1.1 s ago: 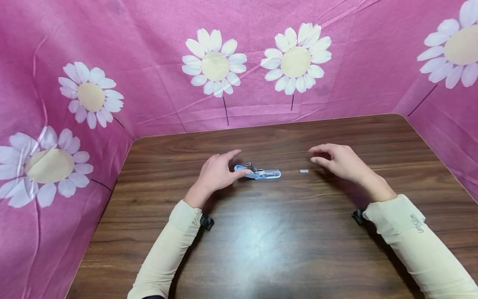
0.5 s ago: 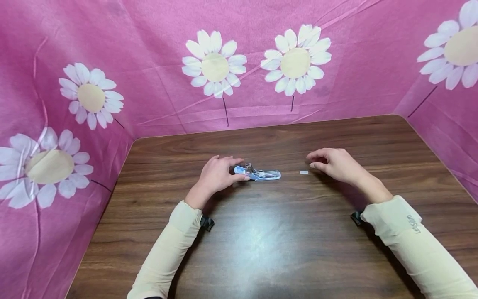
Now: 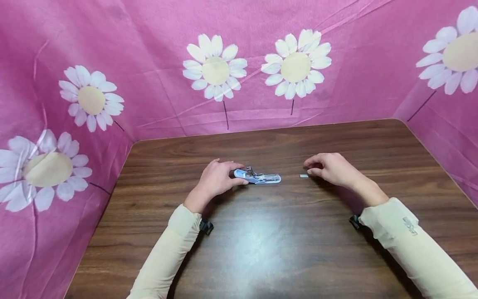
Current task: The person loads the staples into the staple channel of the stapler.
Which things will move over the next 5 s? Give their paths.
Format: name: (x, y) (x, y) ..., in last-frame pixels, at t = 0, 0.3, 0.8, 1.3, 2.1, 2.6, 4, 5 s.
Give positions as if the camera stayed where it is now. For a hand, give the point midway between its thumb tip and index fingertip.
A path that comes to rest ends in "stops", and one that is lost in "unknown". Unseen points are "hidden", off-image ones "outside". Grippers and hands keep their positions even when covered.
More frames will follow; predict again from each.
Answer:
small silver strip of staples: (304, 176) (304, 176) (304, 176) (303, 176) (302, 175) (300, 171) (298, 156) (295, 157)
right hand: (313, 169) (311, 172) (311, 175) (311, 177) (311, 176) (308, 173) (304, 157) (303, 158)

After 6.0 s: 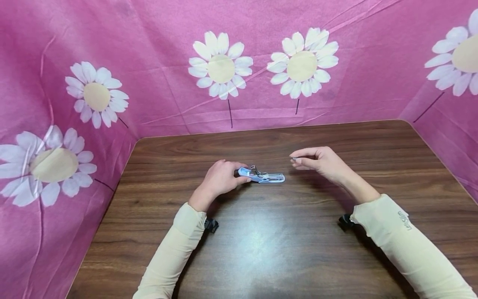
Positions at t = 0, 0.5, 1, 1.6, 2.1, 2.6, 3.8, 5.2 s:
small silver strip of staples: (293, 159) (290, 161) (287, 162) (282, 165) (280, 166) (276, 168) (273, 170) (271, 174)
right hand: (300, 159) (298, 160) (294, 161) (289, 164) (285, 165) (283, 167) (279, 170) (278, 175)

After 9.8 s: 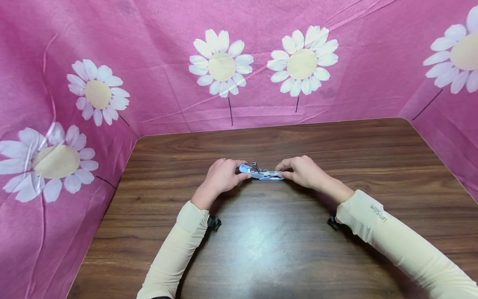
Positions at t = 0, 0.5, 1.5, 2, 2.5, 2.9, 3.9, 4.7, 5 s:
left hand: (255, 170) (255, 170) (256, 170) (258, 166) (260, 166) (262, 164) (276, 165) (282, 165) (284, 167)

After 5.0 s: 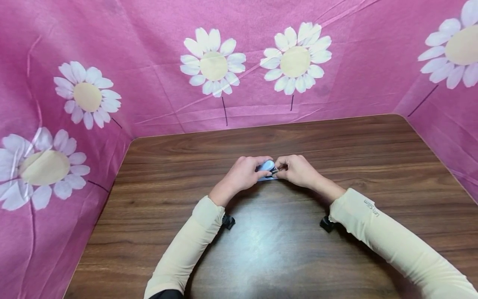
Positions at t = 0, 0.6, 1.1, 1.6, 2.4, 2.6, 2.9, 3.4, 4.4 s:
left hand: (278, 167) (270, 168) (270, 168) (273, 169) (276, 170) (277, 170) (278, 171) (276, 170) (263, 161)

